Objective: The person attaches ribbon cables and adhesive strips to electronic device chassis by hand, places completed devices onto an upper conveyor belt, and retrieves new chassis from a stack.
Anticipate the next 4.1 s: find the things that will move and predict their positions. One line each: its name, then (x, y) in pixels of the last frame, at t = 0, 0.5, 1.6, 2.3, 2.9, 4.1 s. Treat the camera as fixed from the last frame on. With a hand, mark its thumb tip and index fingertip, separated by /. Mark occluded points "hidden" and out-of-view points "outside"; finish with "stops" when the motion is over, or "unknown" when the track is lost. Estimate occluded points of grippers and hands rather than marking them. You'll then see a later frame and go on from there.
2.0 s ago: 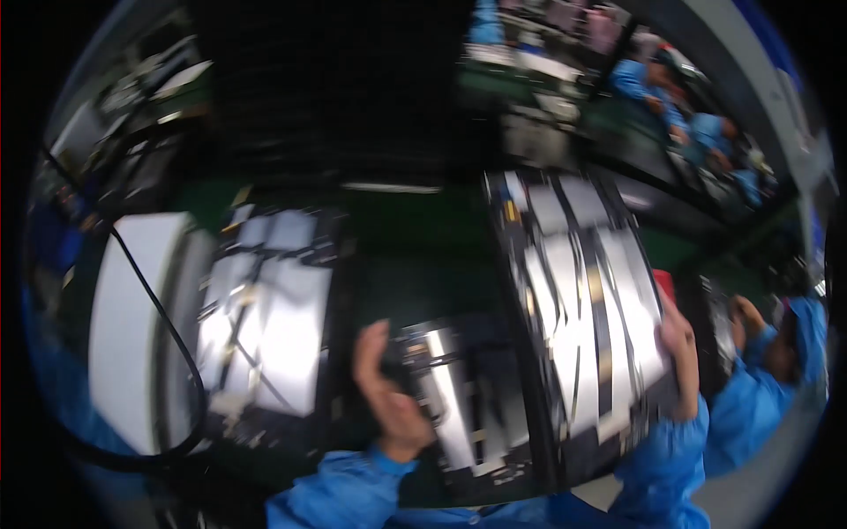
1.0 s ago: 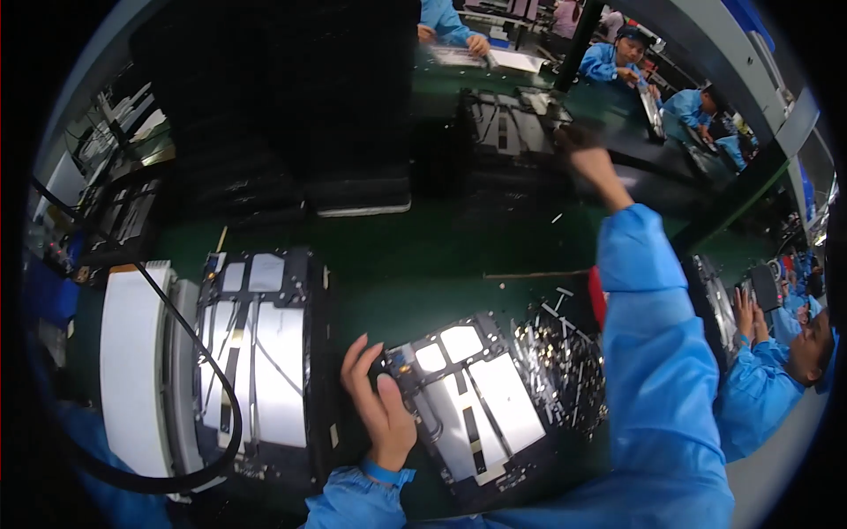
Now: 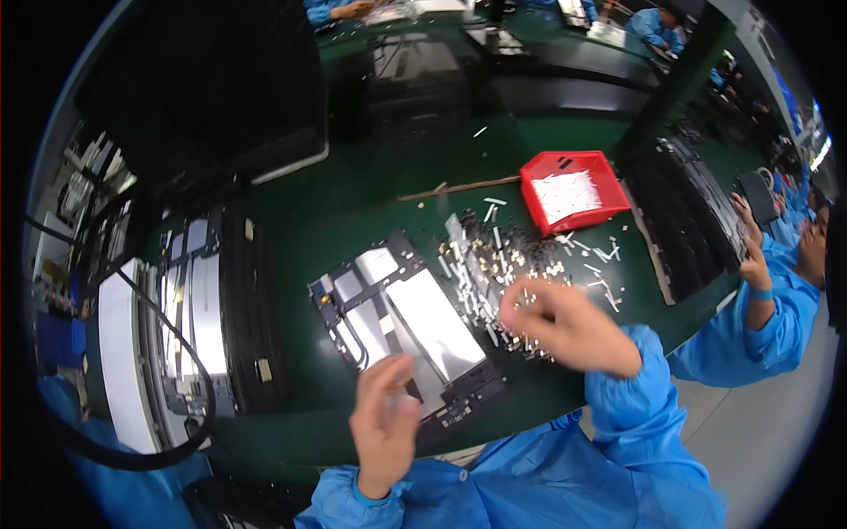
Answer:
thin black ribbon cable: (479, 278) (444, 425) (408, 353) (406, 357) (397, 348) (398, 440)
left hand: (414, 394)/(406, 360) (443, 437)/(440, 430) (371, 444)/(384, 436) (397, 416)/(372, 392) unknown
right hand: (508, 326)/(506, 318) (449, 456)/(448, 451) (414, 420)/(408, 405) (414, 411)/(410, 399) (415, 415)/(409, 401) (404, 423)/(403, 407)

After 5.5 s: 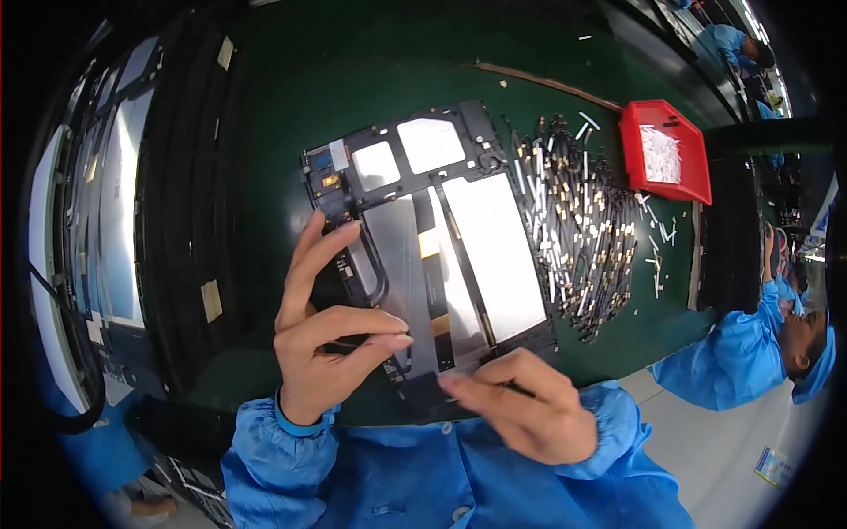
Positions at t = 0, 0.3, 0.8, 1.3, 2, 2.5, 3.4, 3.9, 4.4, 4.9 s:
black and silver tablet chassis: (430, 254) (430, 254) (430, 254) (430, 254) (430, 254) (430, 254) outside outside outside hidden
black and silver tablet chassis: hidden hidden hidden hidden hidden hidden hidden hidden (812, 278) (720, 199)
thin black ribbon cable: (404, 346) (359, 338) (370, 332) (410, 314) (409, 284) (409, 284) outside hidden hidden hidden
left hand: (400, 339)/(393, 324) (393, 342)/(385, 327) (402, 338)/(391, 321) (399, 303)/(398, 287) (418, 377)/(398, 295) (416, 319)/(394, 231) (445, 170)/(387, 97) (475, 183)/(442, 109) (528, 208)/(510, 145) (735, 275)/(708, 221)
right hand: (473, 404)/(450, 388) (447, 393)/(425, 369) (449, 394)/(425, 367) (449, 396)/(424, 370) (443, 403)/(425, 365) (440, 408)/(451, 328) (692, 19)/(667, 2) outside unknown

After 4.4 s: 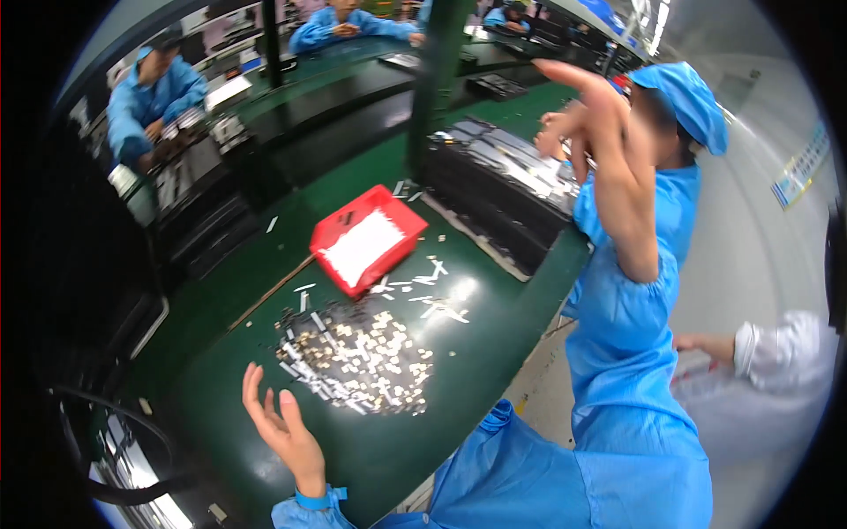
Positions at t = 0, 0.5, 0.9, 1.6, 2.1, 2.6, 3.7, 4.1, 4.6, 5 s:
stack of tablet chassis: (500, 188) (498, 189) (510, 187) (526, 207) (278, 458) (298, 467) (279, 460) stops
black and silver tablet chassis: (510, 161) (494, 164) (502, 168) (533, 194) (260, 465) (291, 472) (272, 458) stops
thin black ribbon cable: hidden hidden hidden hidden hidden hidden (344, 520) (332, 468) (307, 464) (309, 472)
left hand: (282, 393)/(257, 370) (512, 229)/(464, 218) (521, 196)/(466, 212) (552, 295)/(428, 218) outside outside outside outside outside outside
right hand: (595, 90)/(545, 74) (572, 204)/(561, 199) (583, 200)/(568, 195) (613, 304)/(609, 275) (430, 442)/(392, 454) (370, 383)/(372, 370) outside/(333, 519) (339, 526)/(326, 520) (336, 528)/(320, 519) outside/(321, 527)

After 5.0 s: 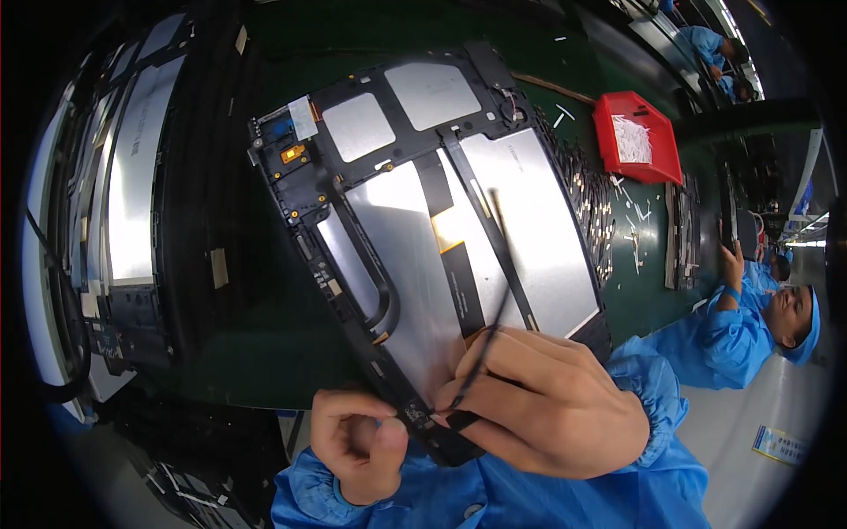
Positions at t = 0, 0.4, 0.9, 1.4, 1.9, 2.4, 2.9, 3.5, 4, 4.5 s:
thin black ribbon cable: (503, 304) (398, 278) (395, 491) (433, 451) (498, 495) (361, 470) (339, 419) (425, 333) (421, 323) (415, 287)
left hand: (395, 424)/(373, 407) (408, 428)/(371, 407) (399, 424)/(371, 410) (428, 458)/(413, 445) (476, 458)/(487, 467) (428, 406)/(397, 392) (414, 376)/(398, 363) (424, 321)/(431, 300) (423, 319)/(424, 302) (439, 341)/(399, 265)
right hand: (470, 426)/(458, 401) (463, 424)/(452, 397) (429, 467)/(420, 438) (476, 485)/(444, 474) (656, 320)/(655, 309) (614, 327)/(601, 295) (477, 427)/(459, 401) (480, 430)/(452, 407) (470, 425)/(441, 409) (465, 426)/(439, 396)

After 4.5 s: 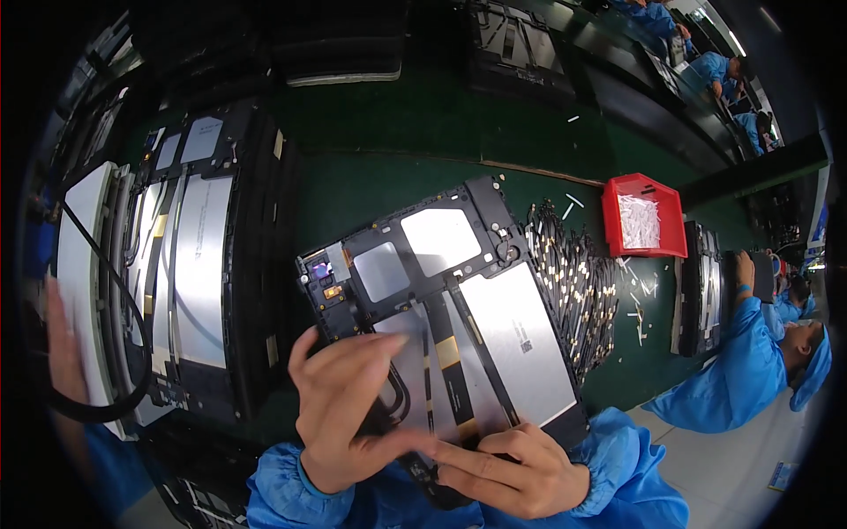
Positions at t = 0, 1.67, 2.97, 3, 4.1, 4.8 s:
black and silver tablet chassis: (446, 346) (482, 342) (510, 19) stops
thin black ribbon cable: (427, 377) (465, 374) hidden hidden hidden hidden
left hand: (438, 427)/(412, 373) (378, 447)/(339, 324) (357, 432)/(339, 333) (352, 434)/(336, 336) (428, 466)/(409, 432) (555, 500)/(560, 473)
right hand: (459, 482)/(439, 459) (629, 348)/(618, 292) (639, 152)/(628, 139) (643, 207)/(633, 193) (591, 300)/(602, 292) (575, 480)/(571, 467)

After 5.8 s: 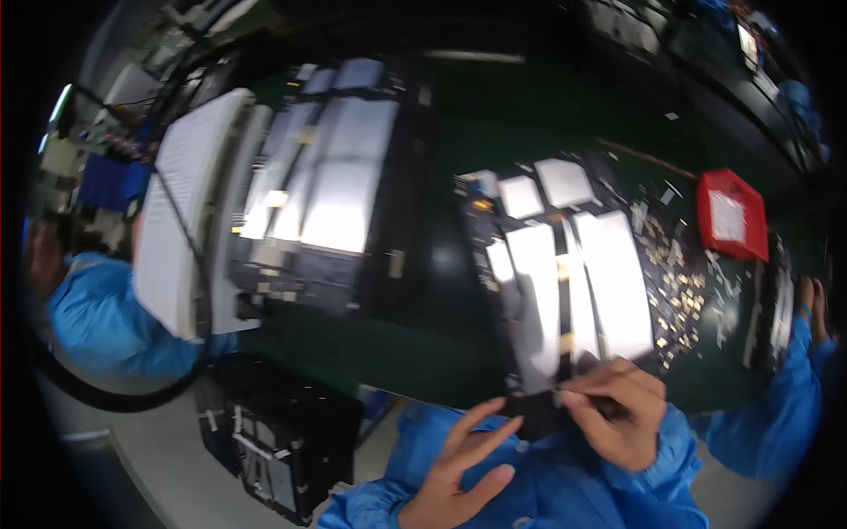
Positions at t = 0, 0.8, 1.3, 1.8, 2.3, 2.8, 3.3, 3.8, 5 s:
thin black ribbon cable: (638, 391) (605, 337) (551, 294) (535, 296) (512, 300) (510, 323) (489, 454) (526, 414) (475, 370)
left hand: (511, 467)/(520, 423) (472, 415)/(484, 417) (507, 385)/(492, 379) (494, 385)/(485, 381) (494, 388)/(485, 382) (510, 384)/(492, 384) (515, 388)/(504, 385) (515, 425)/(522, 400) (516, 362)/(508, 351)
right hand: (568, 401)/(573, 387) (558, 393)/(568, 378) (538, 389)/(547, 367) (536, 391)/(543, 371) (543, 397)/(544, 383) (538, 397)/(534, 373) (522, 414)/(525, 394) (524, 444)/(535, 421) (564, 428)/(554, 396)

